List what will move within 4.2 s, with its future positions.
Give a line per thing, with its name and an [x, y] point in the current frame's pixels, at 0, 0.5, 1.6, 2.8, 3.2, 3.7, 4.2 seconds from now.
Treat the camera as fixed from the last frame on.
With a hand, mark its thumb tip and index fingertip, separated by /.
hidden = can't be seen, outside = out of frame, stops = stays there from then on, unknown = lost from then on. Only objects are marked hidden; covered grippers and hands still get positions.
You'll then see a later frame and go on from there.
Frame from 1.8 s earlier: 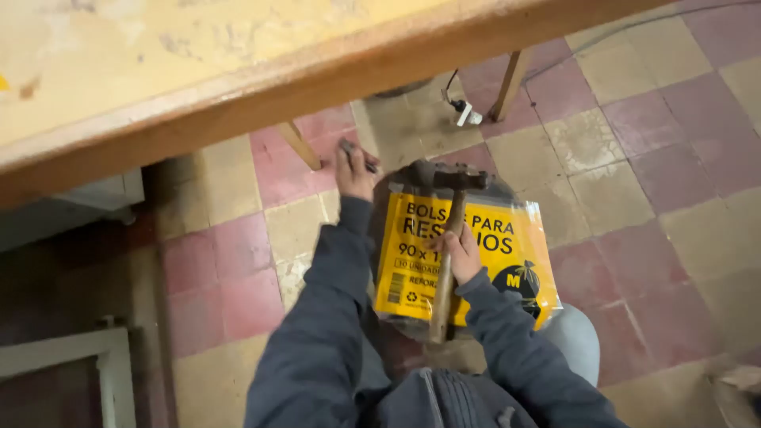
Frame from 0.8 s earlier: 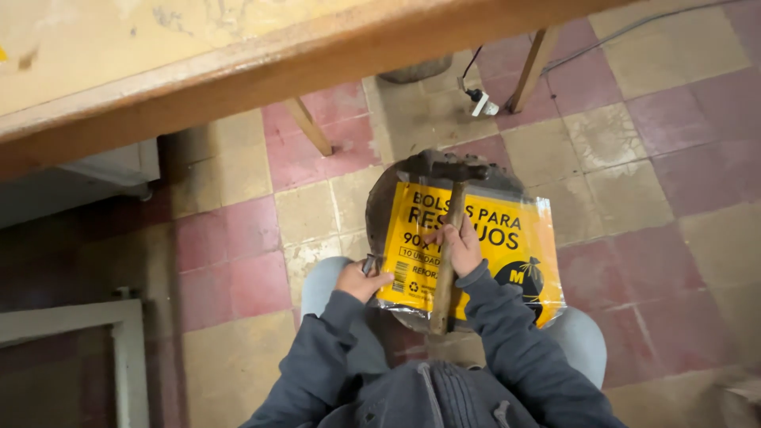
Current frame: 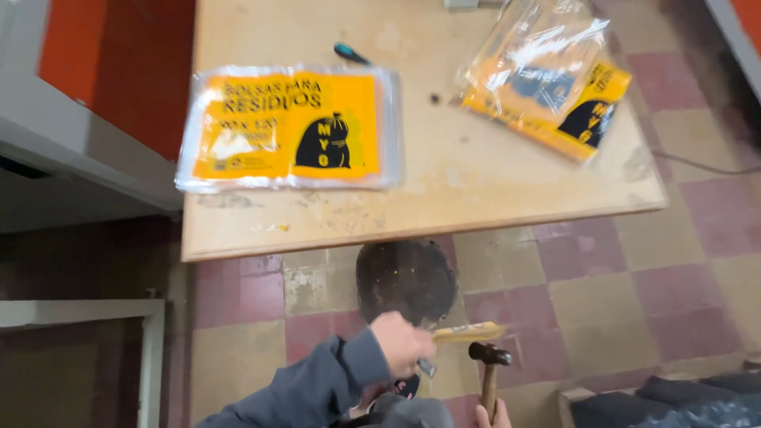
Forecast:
wooden-handled hammer: [487, 402] [536, 288] [504, 141] stops
small metal punch: [424, 366] [272, 130] [242, 151] [461, 128] stops
thin bunch of yellow printed bags: [461, 333] [404, 146] [339, 144] [331, 151] [331, 144] [333, 144] [335, 153]
left hand: [416, 359]/[417, 354] [293, 142]/[287, 144] [252, 157]/[246, 164] [371, 146]/[365, 120] [372, 152]/[363, 117] [379, 150]/[363, 110] [401, 157]/[382, 125]
right hand: [477, 405]/[484, 396] [536, 266]/[536, 273] [368, 177]/[379, 151] [406, 135]/[395, 128] [351, 123]/[358, 98] [385, 136]/[400, 97] [401, 191]/[408, 157]

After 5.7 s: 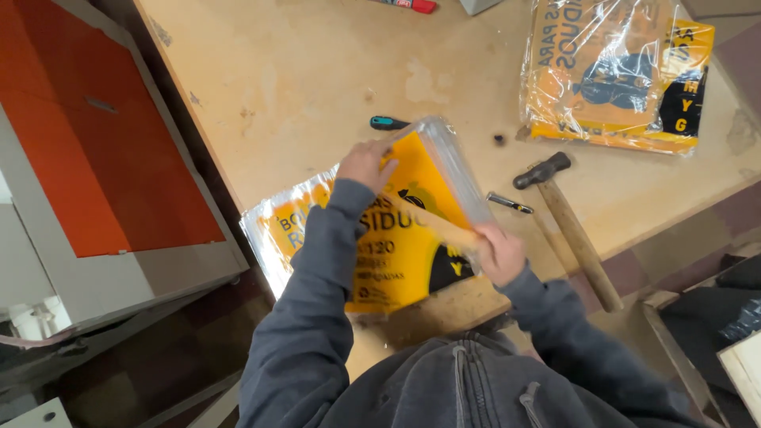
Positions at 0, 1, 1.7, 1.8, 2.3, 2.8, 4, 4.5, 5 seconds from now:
thin bunch of yellow printed bags: [410, 256] [613, 146] [420, 166] [391, 176] [381, 200] hidden hidden hidden hidden
stack of yellow printed bags: [380, 208] [376, 243] [349, 249] [349, 249] [358, 210] [359, 208] [356, 189] [356, 188] [344, 204]
left hand: [397, 162]/[388, 154] [346, 217]/[356, 204] [144, 374]/[152, 373] [123, 391]/[125, 387] [312, 185]/[317, 164] [378, 155]/[376, 141] [386, 146]/[375, 102] [284, 250]/[254, 257] [281, 253]/[267, 259]
right hand: [477, 240]/[471, 228] [713, 178]/[711, 169] [503, 119]/[506, 101] [473, 137]/[471, 128] [434, 161]/[439, 157] [444, 178]/[444, 171] [381, 186]/[378, 155] [413, 170]/[429, 137] [418, 200]/[450, 164]

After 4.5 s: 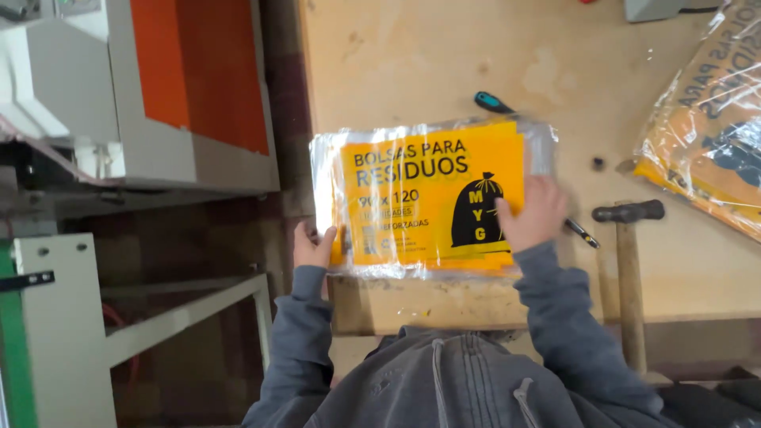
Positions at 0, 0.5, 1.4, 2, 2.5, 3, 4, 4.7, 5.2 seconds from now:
stack of yellow printed bags: [430, 199] [411, 208] [404, 195] [409, 195] [407, 196] [403, 191] [437, 219] [428, 238] [442, 263]
left hand: [337, 225]/[304, 219] [333, 228]/[315, 226] [325, 220]/[313, 209] [324, 218]/[315, 206] [325, 217]/[316, 207] [323, 218]/[314, 206] [453, 246]/[428, 213] [397, 247]/[389, 224] [399, 273]/[398, 243]
right hand: [493, 202]/[523, 177] [482, 230]/[529, 209] [483, 216]/[521, 207] [499, 194]/[506, 197] [479, 207]/[522, 201] [471, 213]/[507, 202] [481, 224]/[495, 210] [446, 249]/[470, 240] [476, 269]/[481, 267]

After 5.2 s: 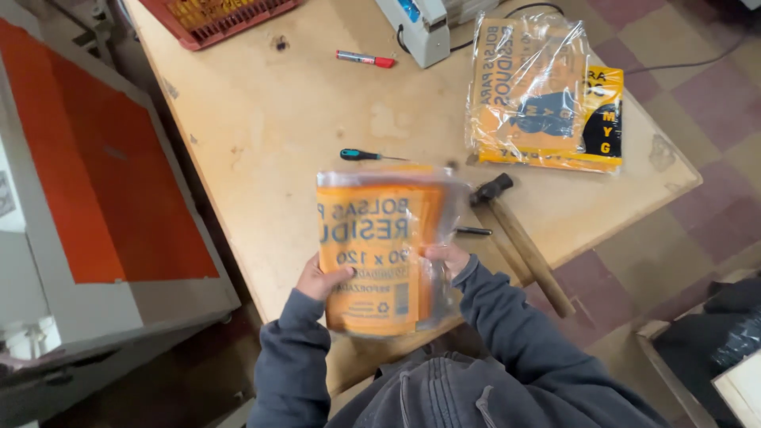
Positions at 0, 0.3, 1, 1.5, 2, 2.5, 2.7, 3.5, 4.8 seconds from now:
stack of yellow printed bags: [386, 252] [384, 258] [385, 279] [501, 273] [482, 270] [379, 192] [329, 159] [282, 144] [261, 194]
clear and yellow printed bag: [529, 89] [529, 89] [529, 89] [524, 100] [512, 151] [346, 206] [306, 179] [286, 138] [267, 192]
clear and yellow printed bag: [592, 121] [592, 121] [592, 121] [592, 121] [592, 121] [592, 121] [592, 121] [545, 136] outside
folded stack of orange printed bags: hidden hidden hidden hidden hidden hidden hidden [545, 136] [397, 179]
left hand: [354, 273]/[344, 252] [365, 274]/[346, 261] [387, 312]/[375, 282] [472, 157]/[476, 144] [491, 197]/[490, 198] [408, 298]/[411, 288] [330, 263]/[333, 255] [276, 225]/[263, 206] [318, 256]/[362, 215]
right hand: [422, 252]/[426, 249] [409, 255]/[416, 242] [375, 278]/[382, 268] [493, 272]/[502, 255] [477, 259]/[487, 239] [376, 173]/[390, 163] [337, 138]/[348, 140] [566, 172]/[599, 170] [428, 267]/[442, 255]

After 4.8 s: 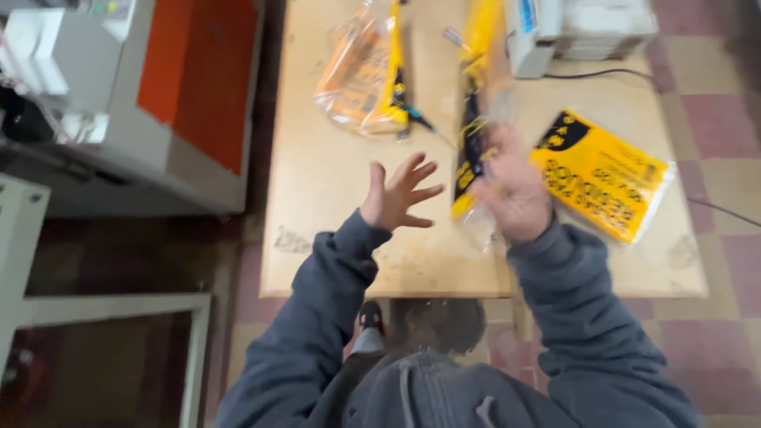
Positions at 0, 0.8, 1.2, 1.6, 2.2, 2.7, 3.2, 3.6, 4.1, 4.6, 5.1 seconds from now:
clear and yellow printed bag: [482, 119] [385, 197] [397, 192] [398, 184] [393, 178] [385, 180] [388, 185] [388, 186] [383, 186] [384, 180] [393, 185]
folded stack of orange printed bags: [482, 119] [385, 190] [395, 184] [398, 176] [391, 170] [385, 175] stops
left hand: [372, 160]/[422, 154] [352, 201]/[361, 180] [359, 193]/[362, 189] [362, 196]/[362, 197] [340, 192]/[343, 189] [344, 197]/[322, 173] [353, 220]/[349, 218] [346, 220]/[345, 220] [329, 225]/[328, 227] [335, 192]/[341, 192] [343, 200]/[342, 193]
right hand: [474, 188]/[487, 193] [379, 219]/[380, 192] [371, 211]/[372, 178] [374, 194]/[362, 166] [373, 191]/[373, 174] [356, 208]/[356, 212] [359, 219]/[357, 217] [362, 223]/[365, 220] [390, 206]/[392, 205] stops

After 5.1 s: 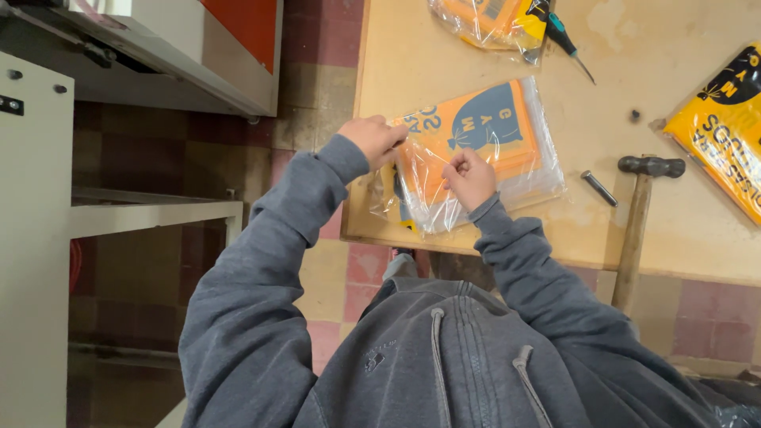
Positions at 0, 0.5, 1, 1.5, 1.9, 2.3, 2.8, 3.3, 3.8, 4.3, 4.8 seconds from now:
clear and yellow printed bag: [473, 156] [476, 153] [478, 154] [470, 157] [468, 160] [467, 160] [468, 150] [474, 160] [604, 147] outside outside
folded stack of orange printed bags: [478, 152] [478, 152] [478, 152] [478, 152] [478, 152] [478, 152] [469, 147] [474, 157] [468, 146] [475, 146] [498, 118]
left hand: [393, 152]/[393, 142] [355, 154]/[365, 154] [338, 162]/[353, 147] [350, 179]/[356, 173] [365, 178]/[358, 179] [377, 172]/[357, 173] [407, 189]/[395, 171] [401, 159]/[392, 163] [396, 149]/[381, 146] [406, 160]/[393, 153] [446, 184]/[451, 137]
right hand: [447, 168]/[451, 167] [420, 171]/[425, 162] [381, 201]/[373, 175] [384, 214]/[365, 166] [385, 217]/[366, 167] [374, 242]/[372, 218] [526, 131]/[560, 115] [547, 143]/[546, 141] [679, 83]/[667, 83] outside [574, 83]/[608, 32]

